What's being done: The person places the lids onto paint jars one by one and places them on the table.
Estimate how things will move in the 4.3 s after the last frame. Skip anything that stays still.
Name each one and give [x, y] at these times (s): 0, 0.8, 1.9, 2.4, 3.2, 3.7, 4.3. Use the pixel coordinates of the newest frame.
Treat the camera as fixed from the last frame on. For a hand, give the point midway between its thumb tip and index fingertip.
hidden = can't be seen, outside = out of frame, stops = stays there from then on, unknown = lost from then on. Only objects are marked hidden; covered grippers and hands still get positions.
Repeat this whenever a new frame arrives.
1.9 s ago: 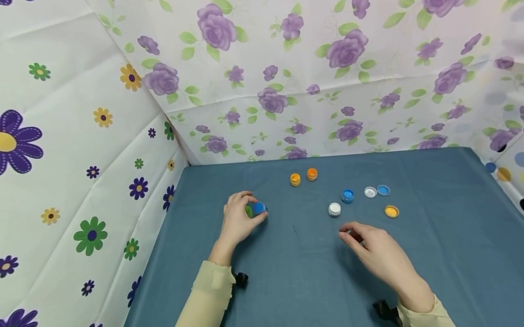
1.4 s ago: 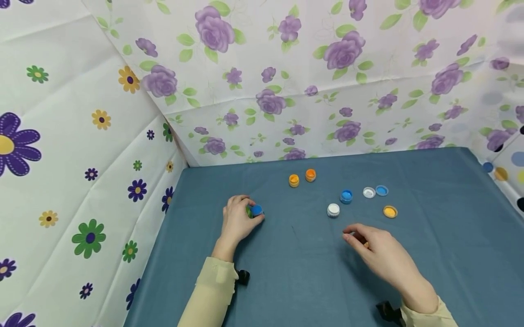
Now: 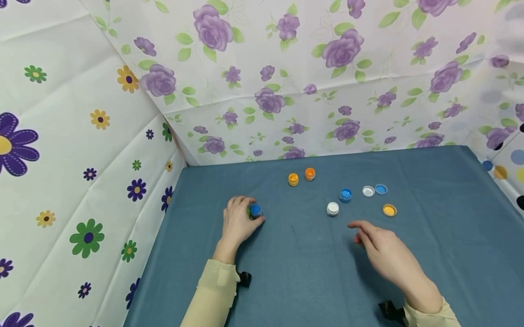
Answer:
white paint jar: [332, 209] [332, 209] [331, 213] [303, 222] [295, 220] stops
white jar lid: [368, 191] [368, 191] [368, 191] [368, 191] [367, 192] [367, 196] [356, 209]
left hand: [257, 208] [317, 209] [329, 213] [303, 221] [293, 218] stops
right hand: [346, 226] [361, 221] [364, 223] [369, 196] [362, 192] [358, 196] [349, 200]

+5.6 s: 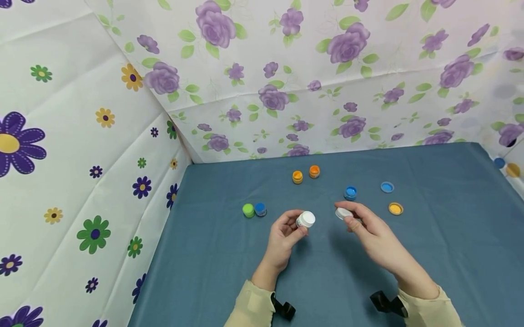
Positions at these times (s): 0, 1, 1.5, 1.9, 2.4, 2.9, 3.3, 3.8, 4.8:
white paint jar: [305, 220] [311, 225] [314, 228] [315, 229] [316, 230] [318, 235] [318, 233] [313, 228] [314, 230]
white jar lid: [344, 214] [327, 223] [324, 228] [323, 230] [325, 231] [327, 235] [327, 234] [322, 228] [322, 230]
left hand: [302, 218] [306, 223] [310, 226] [311, 228] [312, 229] [316, 234] [315, 231] [310, 226] [309, 227]
right hand: [334, 208] [320, 220] [318, 225] [317, 228] [317, 228] [324, 234] [328, 230] [322, 225] [317, 230]

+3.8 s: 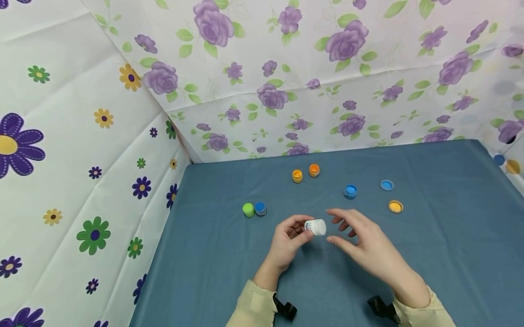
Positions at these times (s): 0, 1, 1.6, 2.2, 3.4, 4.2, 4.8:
white paint jar: [314, 227] [314, 228] [316, 232] [312, 226] [321, 237] [314, 232] [313, 232]
white jar lid: [322, 227] [322, 229] [324, 231] [320, 226] [329, 235] [322, 231] [320, 230]
left hand: [310, 224] [309, 225] [311, 229] [309, 224] [317, 235] [310, 229] [309, 232]

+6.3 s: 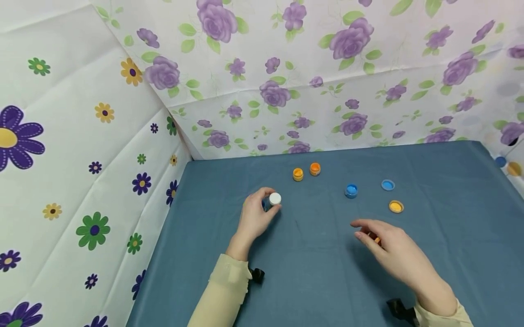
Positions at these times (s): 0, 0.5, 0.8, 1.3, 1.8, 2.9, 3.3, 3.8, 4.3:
yellow paint jar: [298, 174] [298, 174] [298, 174] [298, 174] [298, 174] [301, 170] [298, 201] [299, 220] [297, 219]
left hand: [276, 199] [273, 204] [272, 205] [279, 196] [292, 173] [300, 170] [297, 197] [297, 218] [293, 216]
right hand: [346, 226] [347, 229] [347, 229] [355, 231] [369, 227] [380, 221] [388, 209] [389, 204] [385, 205]

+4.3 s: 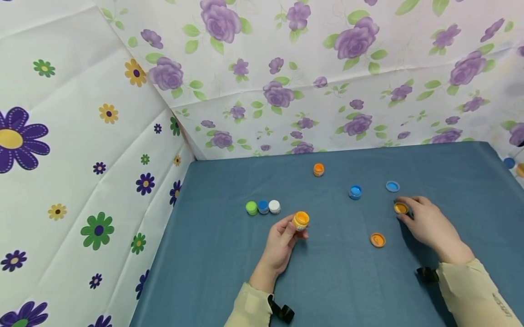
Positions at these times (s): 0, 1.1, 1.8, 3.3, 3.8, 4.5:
yellow paint jar: [300, 221] [305, 226] [305, 228] [309, 233] stops
yellow jar lid: [401, 208] [352, 216] [322, 227] [318, 232] stops
left hand: [297, 217] [299, 223] [300, 225] [303, 229] stops
right hand: [390, 207] [343, 214] [315, 225] [310, 230] stops

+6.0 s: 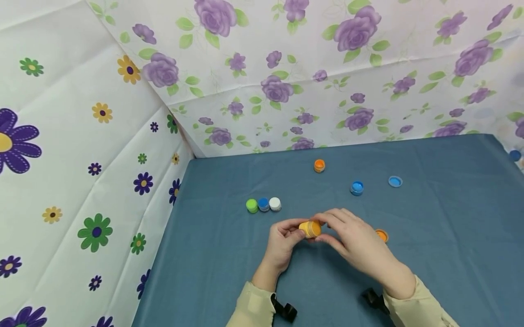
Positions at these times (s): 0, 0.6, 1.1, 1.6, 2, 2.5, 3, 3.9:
left hand: [303, 224] [308, 230] [300, 223] [303, 228] [304, 228] [299, 226] [306, 229] [313, 230]

